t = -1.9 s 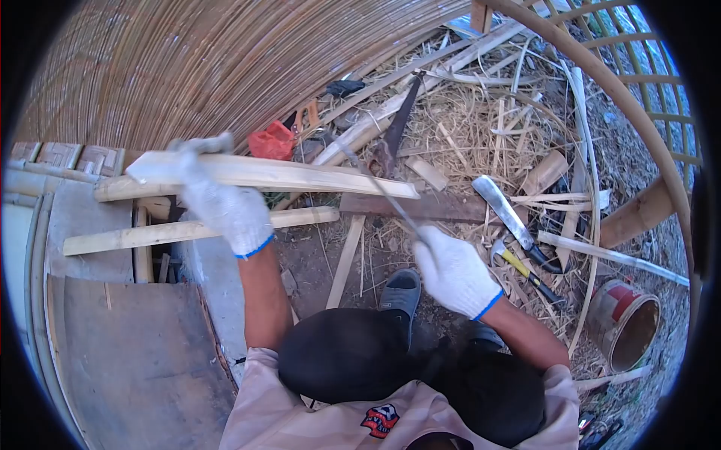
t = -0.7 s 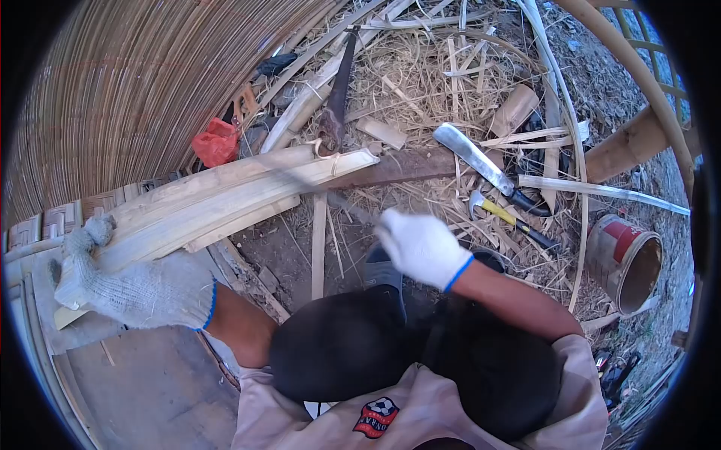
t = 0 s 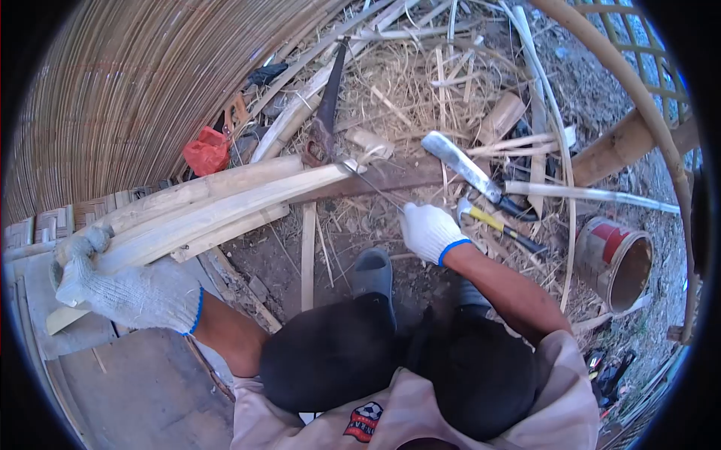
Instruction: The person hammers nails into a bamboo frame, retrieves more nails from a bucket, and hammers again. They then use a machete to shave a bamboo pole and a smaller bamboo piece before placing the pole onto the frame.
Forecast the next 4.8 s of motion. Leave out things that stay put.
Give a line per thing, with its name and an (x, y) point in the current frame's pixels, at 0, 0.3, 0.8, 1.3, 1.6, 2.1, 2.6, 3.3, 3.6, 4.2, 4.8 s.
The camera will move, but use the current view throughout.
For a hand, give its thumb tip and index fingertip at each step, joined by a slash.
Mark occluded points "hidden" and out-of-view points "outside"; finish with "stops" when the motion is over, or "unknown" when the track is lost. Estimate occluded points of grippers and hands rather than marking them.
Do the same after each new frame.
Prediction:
pointed split bamboo slat: (220, 214) (206, 220) (210, 231) (215, 233) (219, 223) (189, 160) (259, 66) (286, 212) (295, 194) (328, 199) (329, 220)
long narrow machete: (383, 193) (384, 189) (287, 216) (354, 206) (393, 199) (457, 184) (440, 138) (477, 39) (414, 152) (346, 176) (350, 191)
left hand: (85, 252)/(88, 250) (80, 256)/(84, 252) (89, 275)/(86, 267) (88, 269)/(89, 272) (83, 258)/(79, 254) (172, 157)/(171, 129) (298, 101)/(315, 102) (282, 242)/(294, 242) (292, 224)/(304, 226) (334, 213)/(339, 221) (332, 236)/(334, 242)
right hand: (407, 221)/(414, 218) (404, 220)/(415, 225) (337, 245)/(352, 240) (396, 231)/(407, 231) (408, 221)/(416, 226) (477, 228)/(484, 215) (464, 206)/(469, 186) (492, 66)/(503, 67) (438, 178)/(452, 176) (398, 204)/(385, 166) (399, 219)/(388, 185)

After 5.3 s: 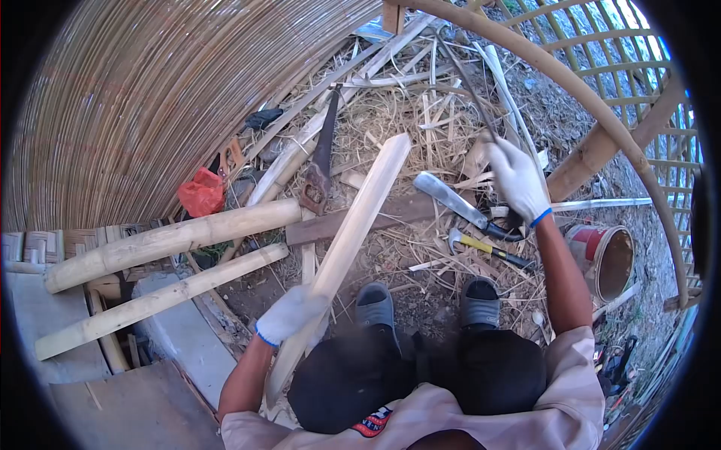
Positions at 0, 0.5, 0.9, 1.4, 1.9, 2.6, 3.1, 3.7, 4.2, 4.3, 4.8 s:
pointed split bamboo slat: (338, 261) (355, 234) (223, 185) (257, 250) (282, 234) (267, 261) (285, 254) (280, 250) (254, 245) (235, 233) (367, 192)
long narrow machete: (475, 99) (443, 97) (366, 79) (264, 249) (291, 234) (354, 242) (354, 237) (370, 228) (414, 196) (427, 194) (457, 241)
left hand: (326, 302)/(329, 313) (345, 278)/(356, 280) (193, 147)/(227, 143) (133, 272)/(137, 256) (167, 243)/(190, 242) (106, 284)/(125, 279) (125, 280)/(142, 284) (123, 279)/(140, 286) (104, 259)/(114, 257) (82, 246)/(90, 248) (491, 159)/(486, 125)
right hand: (492, 146)/(488, 134) (418, 132)/(419, 134) (379, 172)/(377, 167) (343, 288)/(337, 285) (355, 274)/(346, 270) (396, 276)/(399, 280) (397, 272)/(391, 266) (396, 259)/(392, 258) (433, 227)/(434, 224) (446, 226)/(455, 212) (553, 133)/(520, 117)

